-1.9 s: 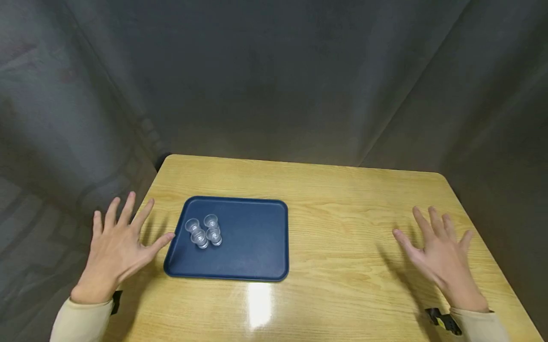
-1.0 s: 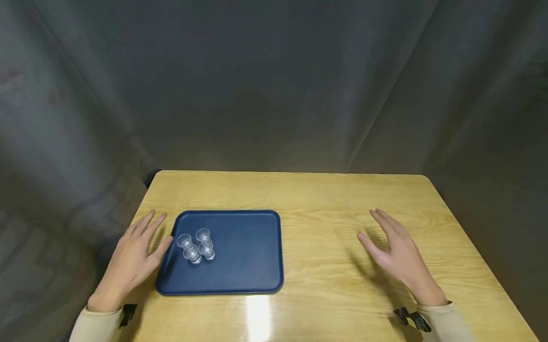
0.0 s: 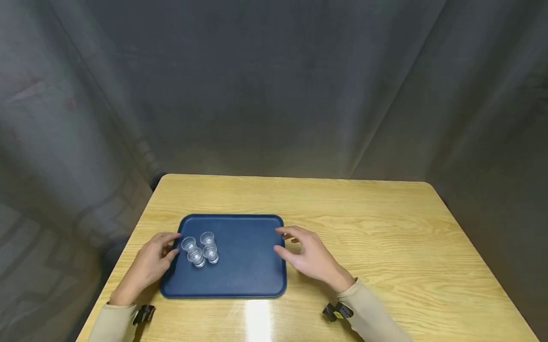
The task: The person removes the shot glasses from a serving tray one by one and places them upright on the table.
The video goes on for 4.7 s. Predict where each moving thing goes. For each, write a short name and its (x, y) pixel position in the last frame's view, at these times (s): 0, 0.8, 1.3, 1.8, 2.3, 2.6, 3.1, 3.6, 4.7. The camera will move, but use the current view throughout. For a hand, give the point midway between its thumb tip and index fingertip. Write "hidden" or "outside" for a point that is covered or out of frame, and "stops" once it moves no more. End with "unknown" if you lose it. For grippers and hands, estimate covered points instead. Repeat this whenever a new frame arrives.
clear shot glass: (211, 254) (211, 254) (211, 254) (211, 253) (212, 253) (213, 252) (223, 251) (236, 246) (267, 235)
right hand: (278, 241) (225, 253) (213, 255) (208, 256) (209, 256) (211, 256) (221, 253) (235, 249) (267, 235)

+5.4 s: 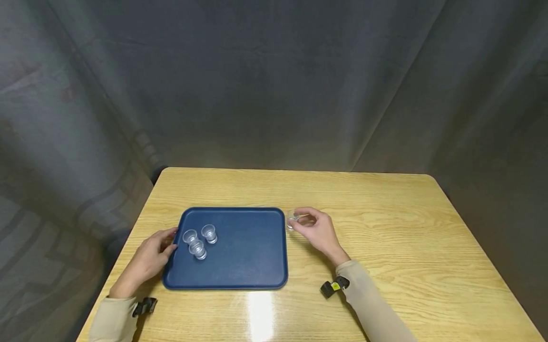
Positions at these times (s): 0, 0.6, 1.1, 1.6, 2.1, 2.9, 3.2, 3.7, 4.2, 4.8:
clear shot glass: (293, 221) (316, 219) (339, 219) (354, 218) (361, 219) stops
right hand: (294, 220) (320, 218) (345, 216) (362, 215) (370, 217) (365, 207) (354, 205) (321, 208) (295, 209) (260, 219)

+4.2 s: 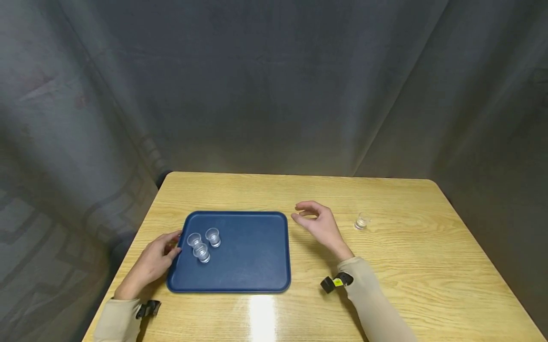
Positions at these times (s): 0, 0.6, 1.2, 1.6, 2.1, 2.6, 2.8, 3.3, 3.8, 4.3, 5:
clear shot glass: (213, 237) (213, 237) (213, 237) (213, 237) (213, 236) (213, 237) (213, 236) (222, 235) (238, 230) (258, 226) (287, 225)
right hand: (298, 213) (263, 223) (233, 233) (219, 238) (212, 239) (211, 239) (211, 239) (220, 238) (237, 233) (258, 228) (287, 225)

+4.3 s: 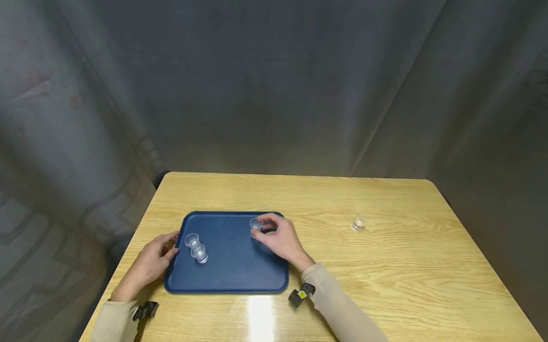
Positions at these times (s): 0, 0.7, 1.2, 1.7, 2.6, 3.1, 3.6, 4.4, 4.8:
clear shot glass: (256, 226) (284, 226) (305, 227) (326, 231) (361, 234) stops
right hand: (256, 228) (285, 225) (307, 227) (331, 229) (366, 233) (372, 230) (374, 230) (366, 221) (346, 222)

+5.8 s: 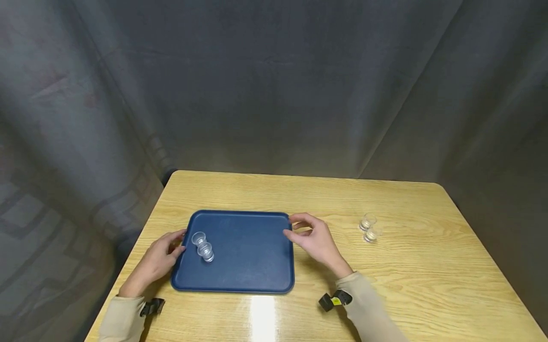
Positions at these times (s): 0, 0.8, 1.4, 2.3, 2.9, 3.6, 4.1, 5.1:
clear shot glass: (205, 252) (205, 252) (205, 252) (204, 250) (205, 250) (209, 250) (216, 247) (247, 241)
right hand: (290, 228) (242, 245) (214, 252) (204, 252) (203, 254) (208, 252) (216, 248) (248, 243)

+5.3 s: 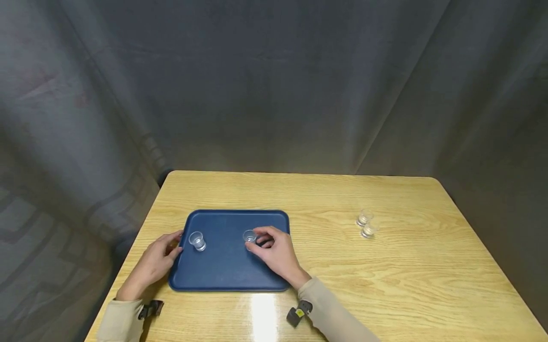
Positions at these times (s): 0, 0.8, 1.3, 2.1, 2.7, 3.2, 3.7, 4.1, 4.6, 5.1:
clear shot glass: (250, 238) (276, 234) (295, 230) (328, 229) (346, 227) (351, 226) stops
right hand: (251, 241) (278, 235) (299, 229) (334, 227) (353, 226) (358, 224) (360, 223) (361, 223) (341, 226) (311, 228)

